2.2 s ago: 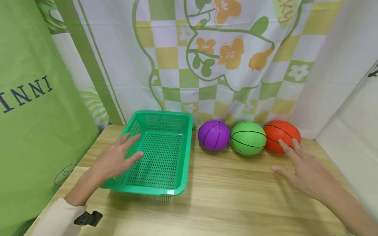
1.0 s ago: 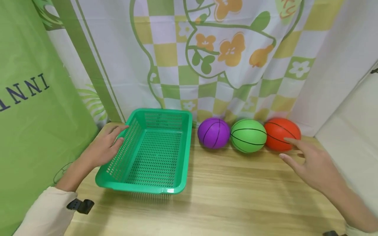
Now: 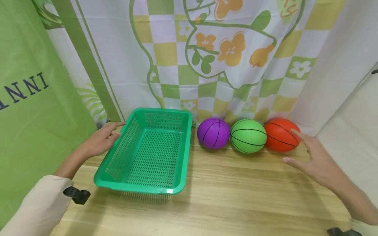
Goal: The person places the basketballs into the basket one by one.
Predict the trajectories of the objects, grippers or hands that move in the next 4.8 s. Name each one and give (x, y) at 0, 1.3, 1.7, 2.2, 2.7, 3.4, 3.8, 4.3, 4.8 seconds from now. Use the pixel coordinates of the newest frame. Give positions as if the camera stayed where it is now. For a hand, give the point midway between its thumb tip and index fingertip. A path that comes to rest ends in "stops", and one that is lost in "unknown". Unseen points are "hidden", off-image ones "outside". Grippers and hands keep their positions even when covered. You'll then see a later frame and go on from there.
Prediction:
right hand: (288, 143) (291, 142) (294, 141) (298, 135) (304, 136) (307, 135) (300, 132) (295, 130) (289, 129)

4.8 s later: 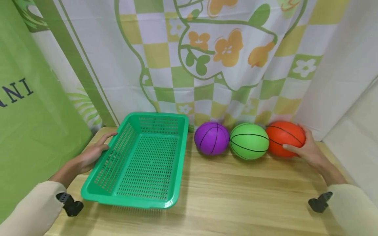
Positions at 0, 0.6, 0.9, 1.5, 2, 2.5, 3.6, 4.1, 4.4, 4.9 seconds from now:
orange-red basketball: (285, 139) (288, 140) (293, 141) (299, 149) (301, 154) (300, 154) (279, 156) (269, 156) (261, 155) (247, 155)
right hand: (293, 133) (296, 134) (302, 135) (308, 142) (311, 146) (310, 147) (287, 148) (276, 148) (269, 147) (255, 146)

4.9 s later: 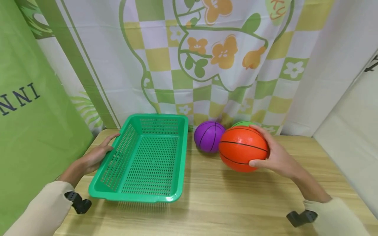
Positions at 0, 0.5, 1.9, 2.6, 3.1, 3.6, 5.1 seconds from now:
orange-red basketball: (243, 149) (228, 150) (191, 149) (175, 154) (164, 157) (155, 163) (151, 174)
right hand: (251, 142) (235, 143) (200, 142) (184, 147) (174, 150) (161, 157) (151, 172)

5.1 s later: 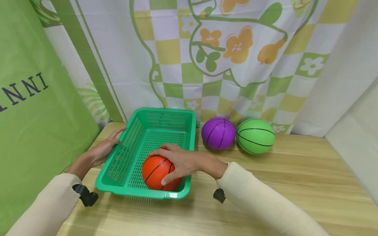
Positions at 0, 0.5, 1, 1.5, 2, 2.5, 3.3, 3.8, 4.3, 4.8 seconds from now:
orange-red basketball: (162, 171) (162, 171) (162, 169) (155, 163) stops
right hand: (159, 168) (160, 165) (166, 158) (180, 151) (197, 151) (212, 151) (237, 148) (252, 146) (265, 142) (280, 134)

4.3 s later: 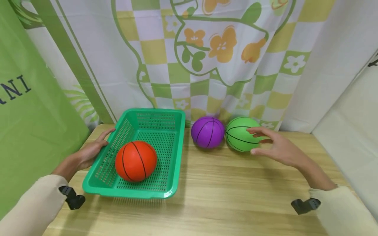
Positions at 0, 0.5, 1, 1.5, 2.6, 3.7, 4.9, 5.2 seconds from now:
right hand: (250, 140) (266, 132) (271, 134) (269, 135) (256, 130) (249, 129) (255, 132) (255, 134)

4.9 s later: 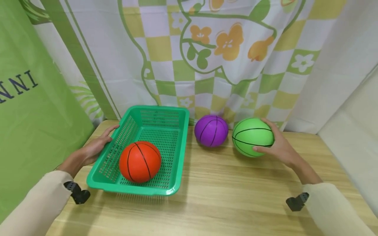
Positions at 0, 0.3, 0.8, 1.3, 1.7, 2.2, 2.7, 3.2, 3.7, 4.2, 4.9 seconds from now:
green basketball: (253, 138) (253, 139) (252, 138) (245, 137) (239, 134) (230, 130) (222, 129) (212, 126) (200, 124) (190, 122) (175, 123)
right hand: (260, 132) (259, 134) (259, 133) (252, 131) (245, 129) (238, 125) (229, 124) (219, 121) (209, 119) (198, 116) (182, 118)

